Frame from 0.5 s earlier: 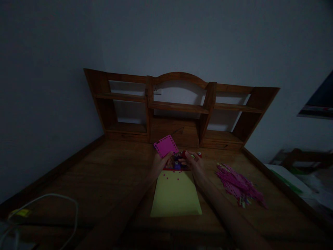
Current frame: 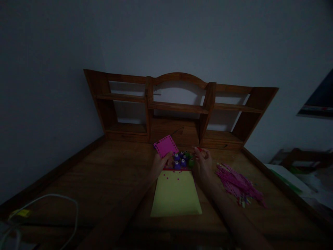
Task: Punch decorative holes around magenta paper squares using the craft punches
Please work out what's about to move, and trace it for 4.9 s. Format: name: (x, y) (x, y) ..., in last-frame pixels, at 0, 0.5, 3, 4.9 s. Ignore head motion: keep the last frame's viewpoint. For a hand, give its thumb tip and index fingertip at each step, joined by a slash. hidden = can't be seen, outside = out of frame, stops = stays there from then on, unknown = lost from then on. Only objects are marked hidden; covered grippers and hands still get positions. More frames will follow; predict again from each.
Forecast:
red craft punch: (199, 151) (194, 153) (183, 166) (183, 166)
left hand: (173, 152)/(169, 161) (173, 152)/(169, 161) (163, 147)/(163, 156) (172, 150)/(173, 162)
right hand: (197, 150)/(200, 150) (190, 155)/(192, 151) (204, 159)/(198, 147) (194, 152)/(190, 155)

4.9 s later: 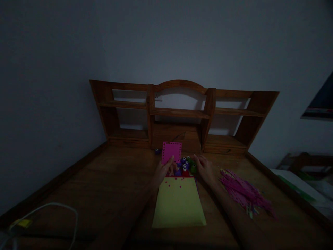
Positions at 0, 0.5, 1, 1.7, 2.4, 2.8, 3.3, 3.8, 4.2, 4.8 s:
magenta paper square: (172, 153) (160, 151) (159, 150) (167, 150) (169, 151) (169, 152) (171, 153) stops
purple craft punch: hidden (172, 155) (176, 149) (176, 162) (178, 161) stops
left hand: (173, 156)/(175, 168) (163, 151)/(167, 162) (161, 151)/(167, 160) (171, 155)/(171, 161) (173, 157)/(173, 159) (174, 157)/(174, 161) (175, 158)/(176, 160) (176, 158)/(176, 158) (175, 158)/(176, 160) (175, 159)/(175, 167)
right hand: (196, 157)/(193, 160) (175, 157)/(174, 154) (176, 148)/(180, 149) (177, 168)/(176, 159) (178, 165)/(178, 158) (179, 164)/(179, 157) (180, 163)/(180, 157) (180, 163)/(180, 159) (179, 165)/(179, 160) (181, 162)/(180, 160)

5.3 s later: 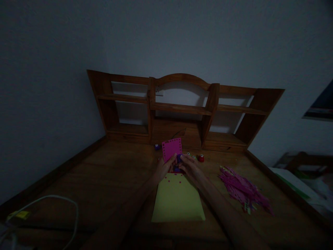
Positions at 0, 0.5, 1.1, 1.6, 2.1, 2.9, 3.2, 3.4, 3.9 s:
magenta paper square: (172, 149) (173, 150) (173, 150) (174, 149) (168, 146) stops
purple craft punch: (180, 158) (179, 159) (180, 159) (181, 159) (178, 159) (184, 159) (186, 160) (187, 161) (189, 161)
left hand: (175, 155)/(176, 162) (176, 155)/(175, 161) (178, 156)/(176, 163) (177, 155)/(177, 165) (171, 151)/(173, 160) stops

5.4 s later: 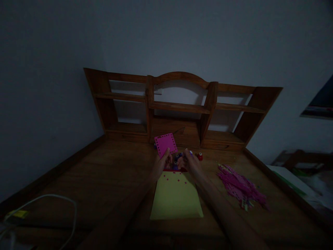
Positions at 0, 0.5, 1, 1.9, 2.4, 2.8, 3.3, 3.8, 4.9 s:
magenta paper square: (166, 144) (166, 144) (172, 148) (176, 150) (170, 145) (176, 148) (179, 152) (178, 154) (177, 154)
left hand: (169, 149)/(171, 161) (169, 149)/(171, 162) (174, 153)/(176, 165) (173, 152)/(173, 152) (166, 148)/(166, 151) (174, 153)/(175, 155) (179, 159)/(177, 160) (176, 155)/(175, 156) (176, 155)/(173, 155)
right hand: (186, 150)/(182, 158) (178, 158)/(182, 159) (182, 154)/(184, 157) (184, 154)/(188, 156) unknown

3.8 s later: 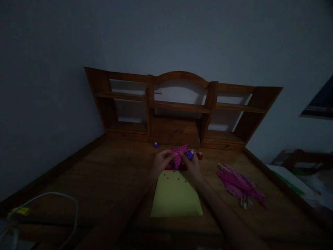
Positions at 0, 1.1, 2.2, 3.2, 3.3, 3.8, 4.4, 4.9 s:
magenta paper square: (178, 153) (177, 153) (179, 155) (174, 163) (174, 163) (169, 159) stops
purple craft punch: (189, 154) (191, 155) (194, 155) (187, 158) (186, 158) (184, 158) stops
left hand: (177, 155)/(176, 155) (176, 154)/(173, 154) (177, 155)/(175, 156) (177, 156)/(177, 155) (177, 156)/(176, 156) (170, 150)/(170, 151) (176, 157)/(173, 154) (172, 151)/(170, 152)
right hand: (182, 153)/(186, 154) (182, 154)/(188, 153) (184, 153)/(190, 154) (178, 158)/(183, 157) (178, 158)/(183, 157) (175, 161)/(180, 158) stops

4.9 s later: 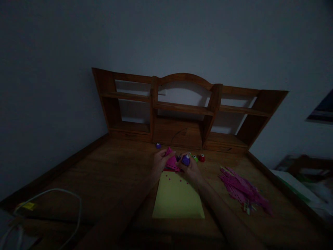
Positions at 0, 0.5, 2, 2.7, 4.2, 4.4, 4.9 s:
magenta paper square: (172, 160) (174, 166) (172, 161) (174, 159) (174, 158) (178, 151) (169, 148)
purple craft punch: (186, 160) (188, 160) (186, 160) (187, 160) (189, 160) (193, 158) (188, 158)
left hand: (175, 153)/(172, 153) (178, 155)/(175, 156) (175, 153)/(173, 154) (179, 159)/(177, 157) (174, 150)/(175, 152) (180, 157)/(180, 156) (172, 149)/(173, 151)
right hand: (178, 164)/(182, 159) (179, 160)/(184, 159) (179, 163)/(181, 159) (181, 162)/(182, 157) (181, 160)/(185, 159) (185, 157)/(189, 156) (190, 151)/(185, 159)

